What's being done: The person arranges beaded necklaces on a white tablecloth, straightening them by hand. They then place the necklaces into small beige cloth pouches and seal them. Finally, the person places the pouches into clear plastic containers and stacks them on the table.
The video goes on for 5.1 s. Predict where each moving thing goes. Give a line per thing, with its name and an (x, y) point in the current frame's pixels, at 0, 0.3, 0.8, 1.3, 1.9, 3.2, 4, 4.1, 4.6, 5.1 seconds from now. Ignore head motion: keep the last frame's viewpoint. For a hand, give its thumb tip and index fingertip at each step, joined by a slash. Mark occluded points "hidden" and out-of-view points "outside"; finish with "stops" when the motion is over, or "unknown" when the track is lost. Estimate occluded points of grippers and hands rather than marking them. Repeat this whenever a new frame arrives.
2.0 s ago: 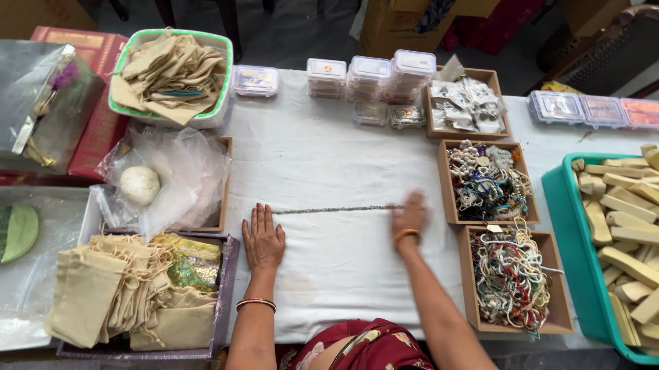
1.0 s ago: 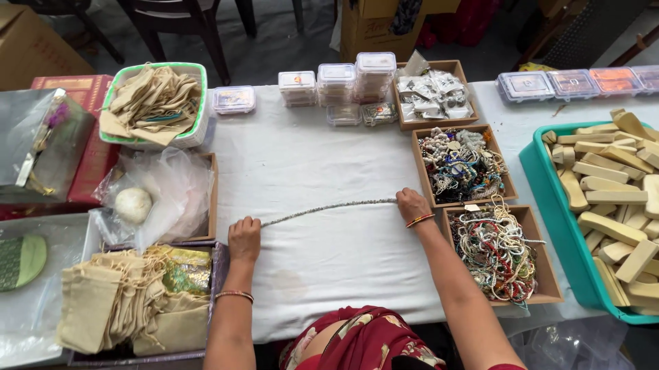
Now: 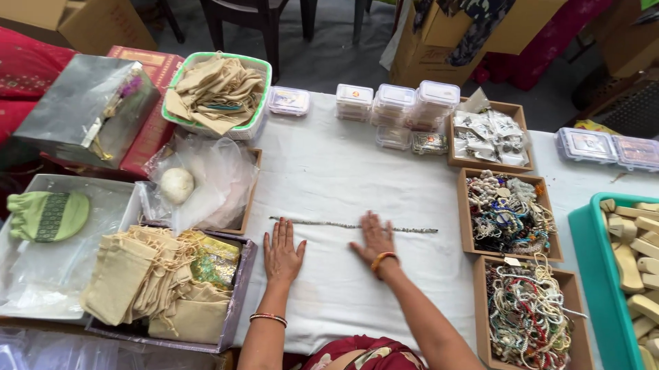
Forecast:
left hand: (304, 240)/(288, 219) (334, 224)/(315, 205) (322, 226)/(309, 200) (370, 238)/(360, 209) (297, 228)/(288, 205) (297, 226)/(281, 203) (297, 227)/(280, 204) (298, 227)/(282, 204) (297, 225)/(282, 201) (287, 229)/(285, 224)
right hand: (350, 243)/(363, 215) (404, 239)/(417, 215) (403, 240)/(416, 216) (405, 238)/(417, 215) (312, 245)/(318, 213) (396, 228)/(413, 211) (391, 229)/(408, 211) (410, 228)/(428, 210) (303, 247)/(312, 217) (416, 247)/(419, 243)

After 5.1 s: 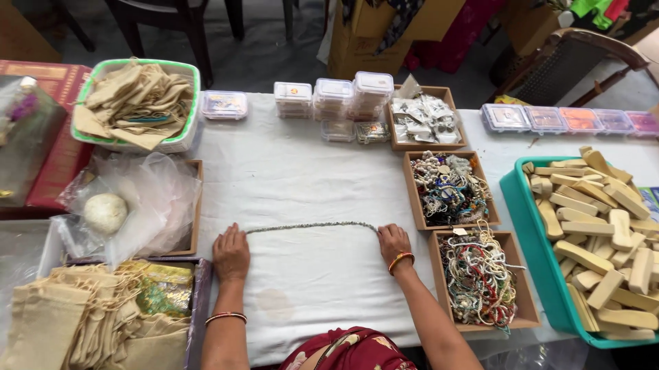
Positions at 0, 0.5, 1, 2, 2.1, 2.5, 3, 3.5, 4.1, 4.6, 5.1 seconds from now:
grey-green beaded necklace: (314, 224) (323, 226) (304, 219) (296, 228) (315, 222) (299, 226) (298, 227) (289, 228) (300, 227) (303, 224) (314, 223)
left hand: (245, 234)/(242, 229) (291, 181)/(290, 183) (281, 229)/(280, 229) (265, 243)/(269, 233) (266, 244)/(269, 236) (266, 242)/(269, 233) (266, 242)/(267, 233) (265, 244)/(265, 233) (268, 240)/(261, 228) (276, 243)/(273, 229) (298, 234)/(291, 218)
right hand: (378, 234)/(380, 229) (346, 190)/(348, 189) (325, 232)/(321, 226) (296, 244)/(298, 214) (276, 257)/(276, 223) (313, 228)/(322, 201) (318, 237)/(319, 211) (289, 249)/(293, 219) (335, 226)/(338, 217) (322, 234)/(327, 219) (325, 231)/(335, 216)

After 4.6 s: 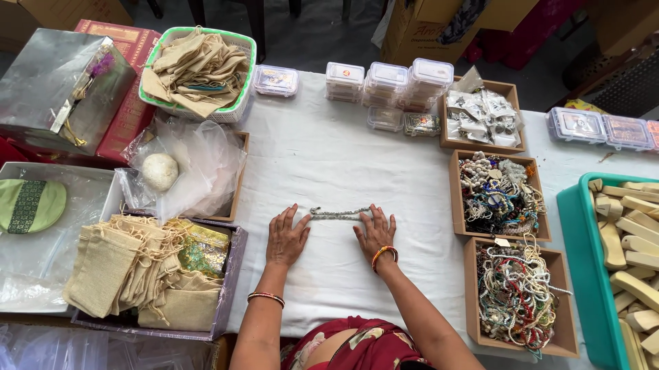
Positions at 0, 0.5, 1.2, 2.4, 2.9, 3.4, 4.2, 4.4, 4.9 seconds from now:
grey-green beaded necklace: (337, 214) (347, 215) (326, 218) (330, 219) (335, 215) (347, 213) (332, 218) (338, 215) (350, 224)
left hand: (309, 229)/(308, 216) (331, 223)/(326, 206) (302, 225)/(307, 218) (304, 225)/(301, 218) (305, 225)/(303, 218) (303, 223)/(303, 217) (303, 225)/(301, 220) (296, 225)/(298, 217) (344, 221)/(342, 219)
right hand: (355, 227)/(361, 212) (357, 224)/(369, 211) (329, 235)/(336, 211) (346, 228)/(359, 202) (328, 227)/(345, 200) (303, 243)/(311, 212) (348, 235)/(360, 210) (363, 236)/(374, 211) (340, 232)/(341, 212)

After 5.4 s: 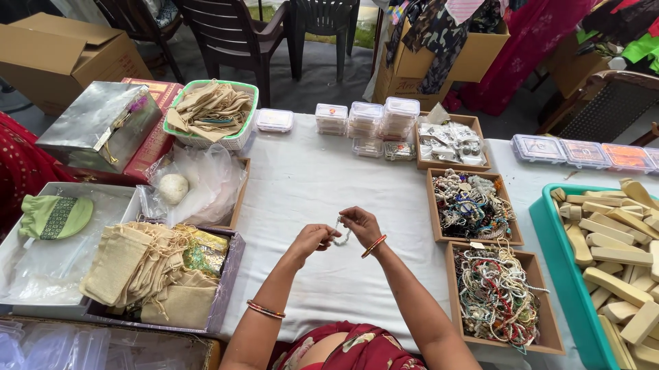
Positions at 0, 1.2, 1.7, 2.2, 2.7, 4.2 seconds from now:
grey-green beaded necklace: (341, 236) (330, 240) (325, 211) (330, 228) (331, 220) (335, 235)
left hand: (328, 232)/(339, 237) (328, 224)/(329, 225) (318, 205)/(325, 202) (330, 215)/(332, 226) (333, 218)/(336, 221) (333, 224)/(337, 230)
right hand: (342, 218)/(340, 213) (325, 238)/(330, 236) (331, 233)/(332, 233) (340, 222)/(343, 223) (330, 234)/(329, 230) (336, 232)/(331, 219)

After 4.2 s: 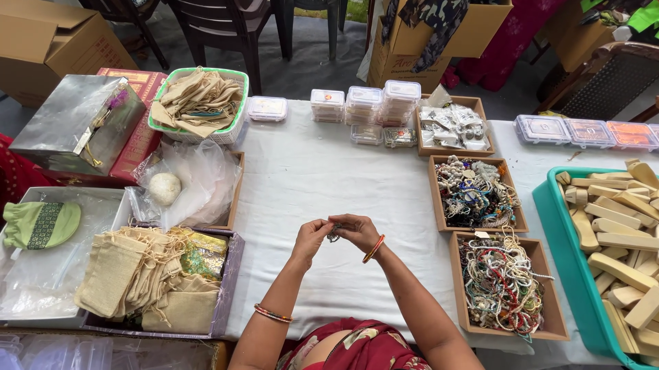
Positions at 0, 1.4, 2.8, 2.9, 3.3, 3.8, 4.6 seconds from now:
left hand: (331, 222)/(336, 228) (323, 232)/(323, 227) (204, 178)/(207, 173) (197, 174)/(201, 168) (173, 164)/(174, 160) (162, 169)/(159, 172) (165, 176)/(159, 169)
right hand: (335, 231)/(329, 217) (327, 230)/(326, 222) (340, 232)/(328, 230) stops

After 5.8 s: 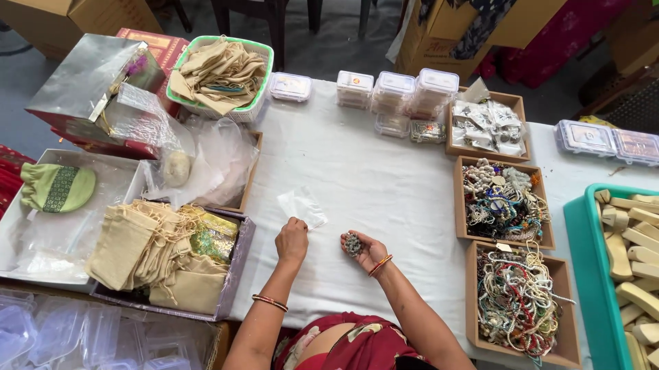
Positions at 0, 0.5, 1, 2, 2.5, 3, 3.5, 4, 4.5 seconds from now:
grey-green beaded necklace: (352, 245) (340, 247) (343, 249) (344, 242) (340, 226) (356, 223) (362, 223) (357, 223) (349, 209)
small clear plastic bag: (302, 209) (315, 223) (317, 225) (326, 219) (339, 224) (357, 221) (362, 222) (361, 223) (348, 221)
left hand: (306, 228)/(305, 228) (325, 242)/(326, 234) (323, 240)/(325, 239) (332, 250)/(337, 224) (336, 238)/(343, 213) (344, 215)/(358, 211) (353, 225)/(362, 213) (351, 227)/(361, 214) (316, 252)/(322, 236)
right hand: (361, 233)/(349, 231) (349, 235)/(337, 232) (351, 239)/(340, 237) (360, 226)/(343, 230) (367, 209)/(353, 219) (373, 223)/(373, 218) (372, 218)/(378, 214) (379, 219)/(371, 213) (406, 238)/(401, 228)

